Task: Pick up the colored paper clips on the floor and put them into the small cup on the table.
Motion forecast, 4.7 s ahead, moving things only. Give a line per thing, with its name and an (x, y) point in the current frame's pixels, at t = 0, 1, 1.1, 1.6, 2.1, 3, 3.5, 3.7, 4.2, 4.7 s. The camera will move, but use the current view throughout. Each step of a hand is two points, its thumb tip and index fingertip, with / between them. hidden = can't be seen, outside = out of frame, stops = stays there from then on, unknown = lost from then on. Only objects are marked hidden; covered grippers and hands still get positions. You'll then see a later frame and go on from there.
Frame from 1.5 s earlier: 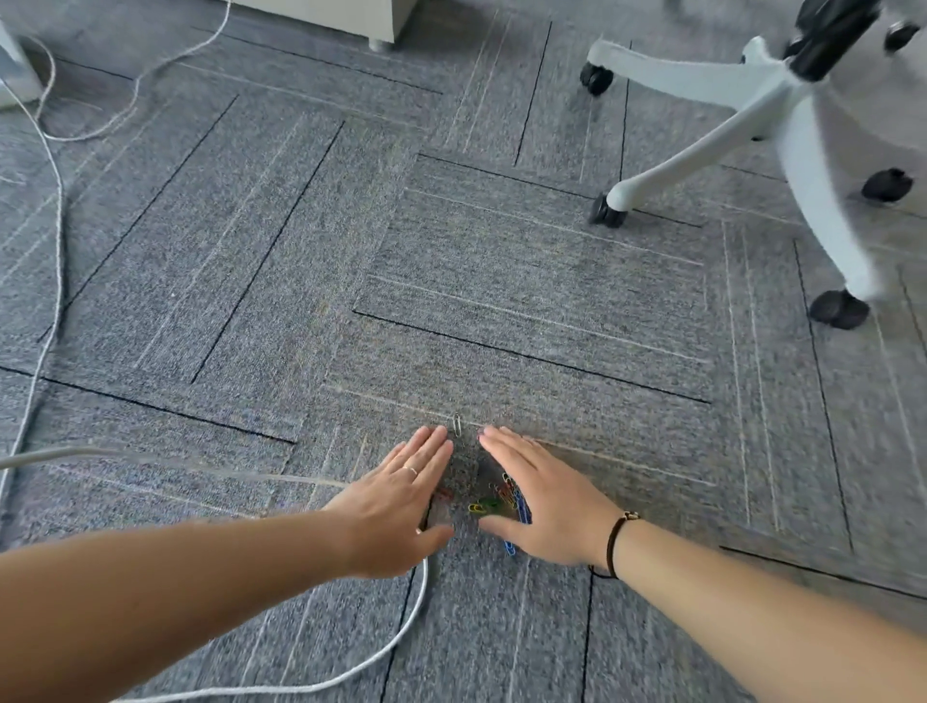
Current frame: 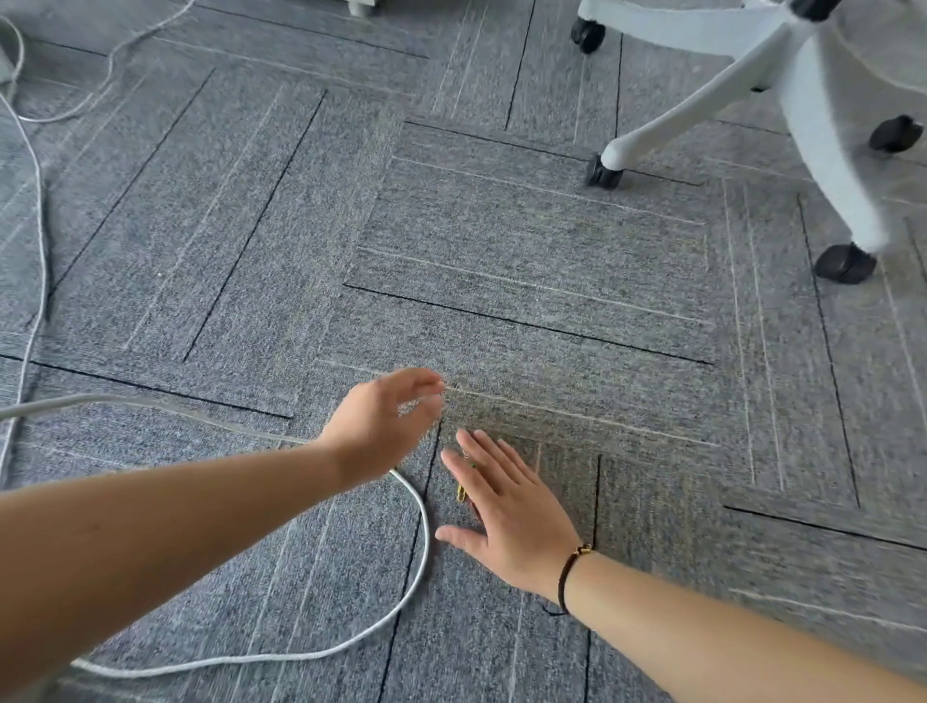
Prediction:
bunch of colored paper clips: (465, 494) hidden hidden (412, 445) (395, 434) (386, 437) (392, 439) (392, 443) (389, 440) (405, 450)
left hand: (441, 398)/(444, 376) (441, 395)/(477, 430) (461, 409)/(495, 437) (439, 412)/(466, 437) (424, 396)/(451, 423) (412, 397)/(442, 429) (414, 395)/(446, 429) (413, 400)/(445, 431) (411, 396)/(446, 429) (430, 415)/(454, 440)
right hand: (437, 524)/(449, 441) (478, 423)/(501, 454) (455, 408)/(478, 441) (518, 407)/(508, 398) (523, 516)/(527, 468) (509, 513)/(532, 461) (466, 484)/(499, 437) (460, 451)/(494, 439) (483, 441)/(501, 455) (435, 397)/(438, 410)

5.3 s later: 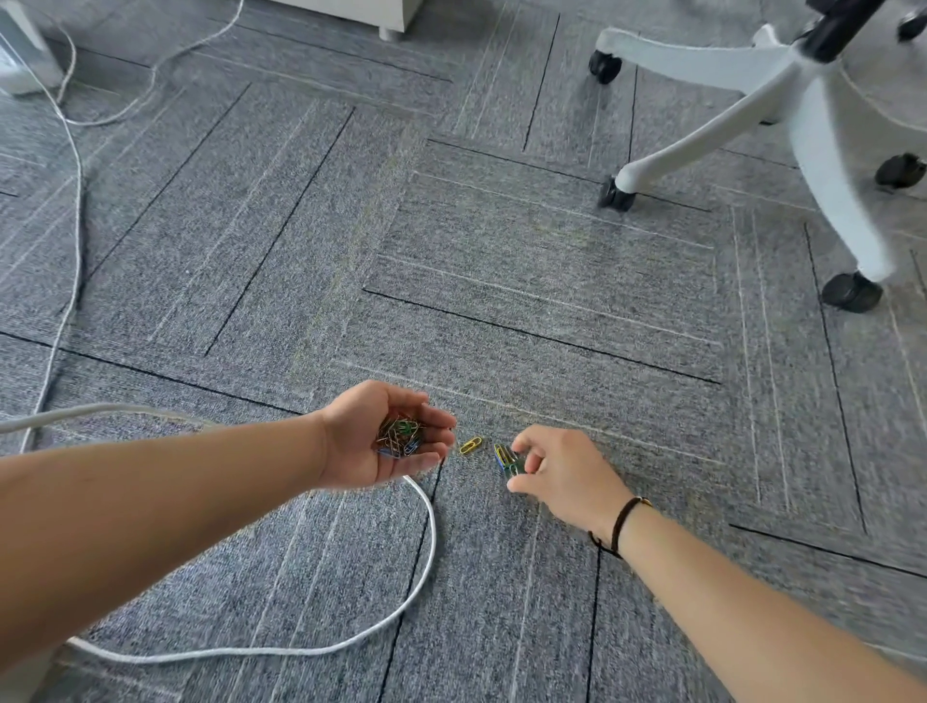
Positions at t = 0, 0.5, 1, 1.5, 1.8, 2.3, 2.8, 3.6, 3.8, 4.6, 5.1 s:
bunch of colored paper clips: (398, 436) (402, 441) (397, 442) (389, 439) (391, 441) (398, 448) (384, 441) (315, 473) (324, 447) (337, 455) (323, 455)
left hand: (424, 407)/(450, 431) (425, 408)/(457, 436) (423, 410)/(452, 436) (416, 406)/(443, 435) (416, 406)/(443, 436) (420, 409)/(450, 440) (410, 411)/(430, 437) (361, 434)/(343, 474) (348, 411)/(362, 445) (362, 419)/(383, 451) (353, 426)/(373, 451)
right hand: (510, 479)/(511, 451) (503, 457)/(516, 465) (506, 437)/(509, 412) (491, 453)/(485, 427) (493, 454)/(497, 456) (467, 416)/(465, 416) (502, 459)/(503, 438) (474, 447)/(468, 448) (471, 447)/(471, 455) (355, 445)/(350, 434) (319, 456)/(332, 435)

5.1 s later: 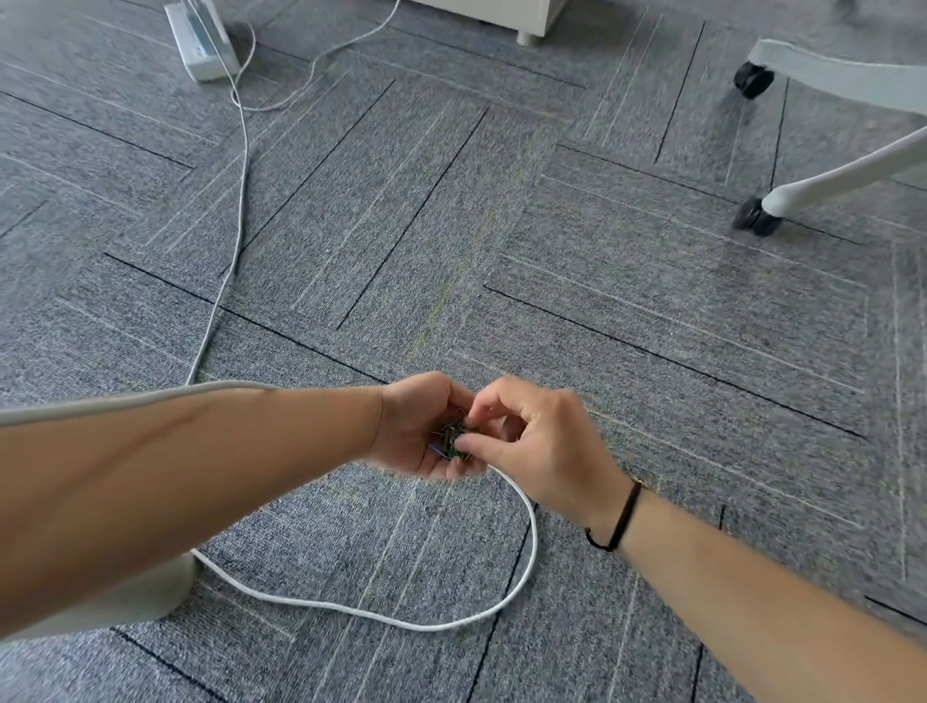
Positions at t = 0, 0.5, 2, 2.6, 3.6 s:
bunch of colored paper clips: (450, 441) (440, 405) hidden hidden hidden
left hand: (480, 417)/(500, 445) (460, 375)/(479, 400) unknown
right hand: (458, 441)/(473, 423) (432, 516)/(438, 521) unknown

